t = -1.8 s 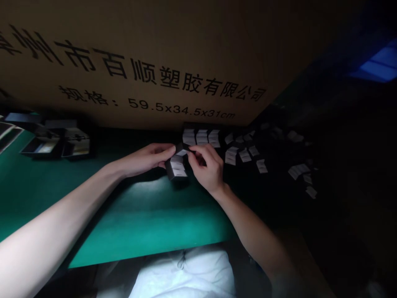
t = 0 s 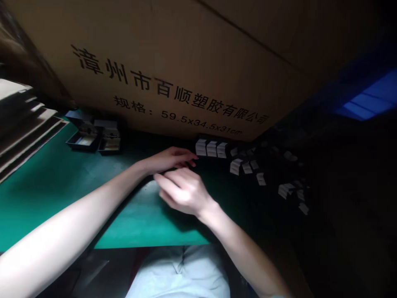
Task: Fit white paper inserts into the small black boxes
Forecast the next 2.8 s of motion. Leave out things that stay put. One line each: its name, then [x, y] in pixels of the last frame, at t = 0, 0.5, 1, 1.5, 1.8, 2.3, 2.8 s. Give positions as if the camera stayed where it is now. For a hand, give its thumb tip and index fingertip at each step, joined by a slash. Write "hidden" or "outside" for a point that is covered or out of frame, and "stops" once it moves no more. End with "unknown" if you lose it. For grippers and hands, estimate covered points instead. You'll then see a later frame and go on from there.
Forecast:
small black hinged box: [109, 137] [100, 141] [173, 156] [182, 160] stops
right hand: [161, 183]/[156, 179] [112, 159]/[110, 156] [177, 168]/[176, 169] [238, 156]/[234, 153] [266, 154]/[271, 147] [273, 158]/[270, 153] [269, 158]/[268, 156]

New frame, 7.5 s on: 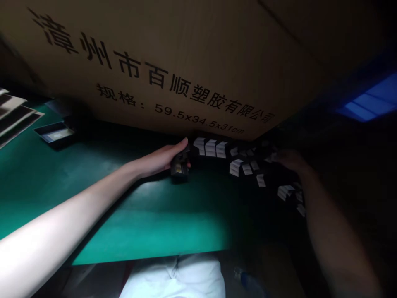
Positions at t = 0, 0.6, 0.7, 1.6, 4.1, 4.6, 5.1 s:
white paper insert: hidden [240, 142] [221, 143] [183, 158] hidden hidden hidden
left hand: [190, 139]/[193, 158] [185, 134]/[191, 155] [184, 133]/[191, 154] unknown
right hand: [274, 157]/[278, 156] [244, 145]/[247, 146] [226, 150]/[227, 150] [188, 163]/[184, 163] [185, 164]/[177, 159] [183, 163]/[180, 161] [183, 161]/[181, 161]

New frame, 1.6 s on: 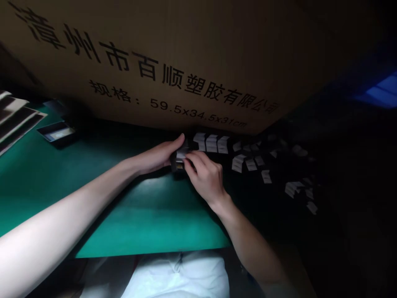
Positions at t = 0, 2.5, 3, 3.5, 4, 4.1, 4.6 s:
right hand: [187, 159]/[183, 159] [184, 160]/[176, 155] [182, 159]/[179, 158] [181, 157]/[180, 158] [189, 159]/[179, 150] stops

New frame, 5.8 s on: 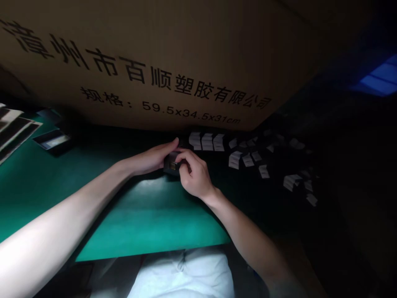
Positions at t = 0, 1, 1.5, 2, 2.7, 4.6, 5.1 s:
white ridged paper insert: hidden hidden hidden hidden hidden [311, 135] [198, 163]
left hand: [180, 139]/[185, 157] [182, 145]/[185, 148] [180, 134]/[182, 150] [181, 138]/[186, 151] [181, 135]/[186, 153] [180, 132]/[186, 153] [177, 131]/[184, 154]
right hand: [185, 163]/[175, 165] [183, 160]/[180, 165] [182, 158]/[176, 157] [166, 169]/[169, 161] [230, 152]/[222, 153] [304, 136]/[318, 131] [200, 155]/[196, 150]

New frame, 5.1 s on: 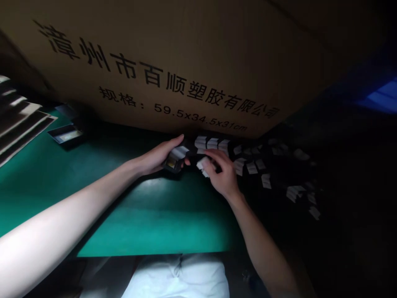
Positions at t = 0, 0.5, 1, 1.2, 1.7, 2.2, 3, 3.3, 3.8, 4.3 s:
small black hinged box: [177, 159] [177, 158] [177, 158] [177, 158] [180, 156] [181, 162] [182, 157] [192, 157] stops
white ridged paper insert: [203, 166] [197, 173] [191, 173] [193, 172] [196, 165] [186, 166] [182, 162] hidden hidden hidden
left hand: [186, 134]/[190, 156] [186, 133]/[189, 156] [186, 135]/[189, 159] [186, 134]/[189, 158] [185, 131]/[189, 153] [189, 142]/[189, 161] [187, 139]/[192, 151] [196, 154]/[195, 148] [199, 164]/[197, 150] [198, 166]/[198, 151]
right hand: [206, 159]/[202, 154] [208, 172]/[201, 174] [193, 180]/[194, 176] [194, 179]/[196, 177] [198, 172]/[197, 169] [189, 174]/[184, 169] [186, 169]/[184, 166] [183, 169]/[192, 167] [184, 168]/[196, 157] [185, 174]/[209, 138]

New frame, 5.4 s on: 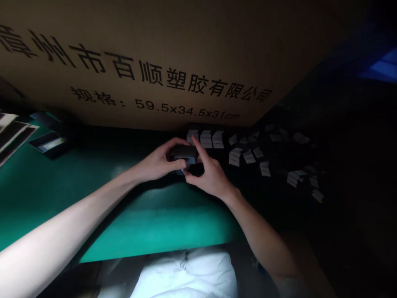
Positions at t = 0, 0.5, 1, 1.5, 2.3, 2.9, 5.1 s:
white ridged paper insert: hidden hidden hidden hidden [178, 153] [185, 159] [183, 156]
left hand: [190, 164]/[191, 148] [190, 164]/[190, 147] [190, 165]/[191, 149] [189, 164]/[190, 148] [172, 128]/[181, 142] [180, 140]/[189, 150] [178, 139]/[183, 144]
right hand: [186, 171]/[189, 136] [187, 171]/[189, 136] [182, 171]/[192, 136] [184, 169]/[191, 137] [180, 169]/[178, 155] [181, 166]/[177, 154] [191, 161]/[179, 156]

